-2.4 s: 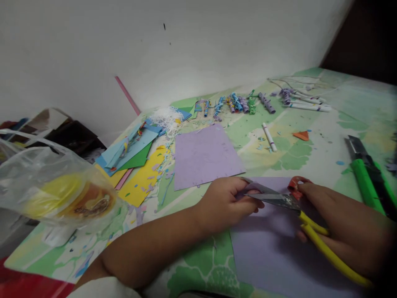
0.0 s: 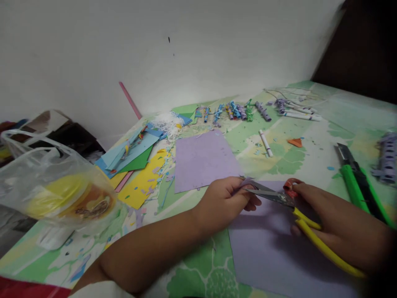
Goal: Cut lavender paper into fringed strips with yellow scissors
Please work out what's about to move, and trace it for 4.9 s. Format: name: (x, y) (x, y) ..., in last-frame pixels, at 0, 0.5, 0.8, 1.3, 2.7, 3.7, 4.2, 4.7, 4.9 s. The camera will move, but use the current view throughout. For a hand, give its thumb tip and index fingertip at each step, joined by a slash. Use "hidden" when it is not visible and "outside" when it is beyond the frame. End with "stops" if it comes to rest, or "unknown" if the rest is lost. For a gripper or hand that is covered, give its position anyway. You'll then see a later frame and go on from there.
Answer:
left hand: (254, 189)/(259, 200) (252, 195)/(257, 202) (253, 202)/(261, 204) (255, 201)/(267, 204) (252, 194)/(255, 202) (266, 192)/(260, 202) (260, 193)/(261, 206) (262, 194)/(260, 209) (264, 197)/(260, 207)
right hand: (285, 221)/(282, 197) (284, 220)/(282, 196) (283, 221)/(281, 197) (286, 222)/(281, 197) (290, 216)/(287, 196) (292, 217)/(286, 195) (291, 220)/(283, 198) (296, 218)/(288, 199) (296, 217)/(288, 200)

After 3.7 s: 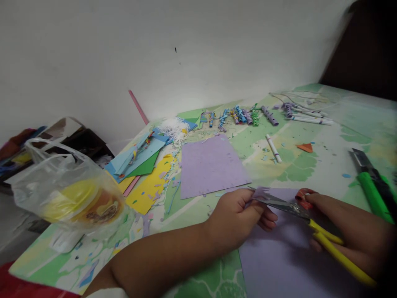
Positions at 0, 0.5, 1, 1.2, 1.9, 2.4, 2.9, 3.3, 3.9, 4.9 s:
scissors with yellow and red handles: (308, 218) (308, 219) (312, 219) (313, 218) (308, 219) (311, 222) (313, 224) stops
lavender paper strip: (260, 195) (260, 197) (259, 198) (259, 198) (256, 196) (262, 200) stops
left hand: (277, 202)/(270, 212) (270, 203)/(272, 217) (272, 204)/(271, 220) (275, 208)/(270, 218) (261, 206)/(267, 214) (269, 216)/(274, 224) (271, 217)/(274, 226) (270, 218)/(275, 230) (272, 211)/(273, 230) (272, 212)/(282, 218)
right hand: (305, 229)/(297, 204) (304, 232)/(294, 208) (310, 231)/(300, 209) (310, 229)/(300, 210) (306, 235)/(295, 209) (309, 242)/(296, 213) (308, 243)/(298, 216) (311, 237)/(298, 210) (313, 238)/(298, 207) (313, 239)/(297, 207)

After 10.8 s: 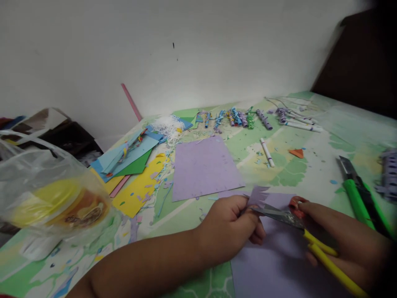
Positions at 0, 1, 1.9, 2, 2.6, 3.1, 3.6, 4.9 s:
scissors with yellow and red handles: (302, 227) (303, 225) (301, 228) (301, 227) (303, 233) (328, 218) (387, 182) (274, 151)
lavender paper strip: (256, 198) (257, 197) (256, 207) (260, 206) (260, 199) (243, 177) (225, 176) (195, 105)
left hand: (257, 212)/(260, 229) (266, 206)/(261, 224) (264, 223)/(264, 234) (265, 223)/(264, 234) (265, 212)/(260, 233) (250, 186)/(249, 189) (236, 183)/(233, 182) (188, 112)/(190, 104)
right hand: (299, 243)/(293, 219) (300, 241)/(292, 217) (300, 246)/(290, 217) (300, 246)/(290, 217) (296, 251)/(284, 213) unknown

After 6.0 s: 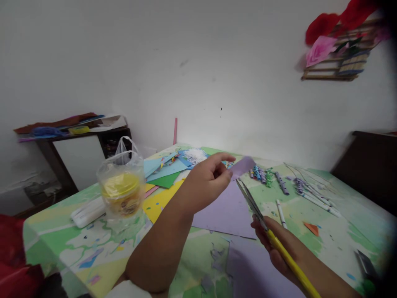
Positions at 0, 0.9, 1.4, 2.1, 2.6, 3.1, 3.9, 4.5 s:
scissors with yellow and red handles: (265, 228) (263, 229) (257, 230) (264, 226) (263, 226) (263, 226) (263, 229) (264, 230)
lavender paper strip: (239, 168) (238, 168) (246, 170) (263, 190) (260, 191) (264, 191) (267, 190) (272, 193)
left hand: (231, 171)/(235, 164) (231, 176)/(236, 162) (236, 172)/(233, 179) (252, 190)/(239, 197) (253, 193)/(242, 200) (253, 192)/(247, 201) (252, 190)/(244, 199) (257, 194)/(245, 202)
right hand: (266, 250)/(250, 226) (261, 245)/(245, 232) (252, 246)/(240, 233) (259, 230)/(249, 240) (256, 224)/(241, 229) (259, 241)/(246, 238) (258, 246)/(242, 227) (255, 247)/(242, 225)

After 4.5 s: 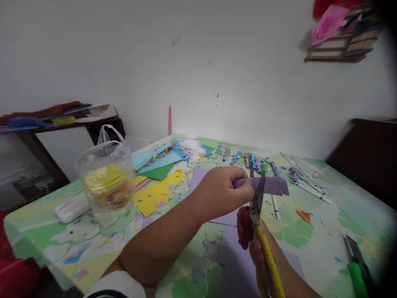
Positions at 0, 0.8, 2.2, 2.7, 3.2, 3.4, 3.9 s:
scissors with yellow and red handles: (256, 222) (254, 221) (249, 219) stops
lavender paper strip: (267, 185) (263, 184) (259, 184) (259, 186) (259, 183) (257, 179) (263, 184)
left hand: (250, 186)/(237, 194) (250, 188)/(239, 195) (248, 186)/(241, 198) (249, 188)/(242, 198) (247, 187)/(242, 198) (246, 185)/(241, 195) (251, 186)/(244, 200)
right hand: (246, 240)/(234, 216) (246, 235)/(235, 219) (235, 229)/(232, 221) (235, 231)/(234, 222) unknown

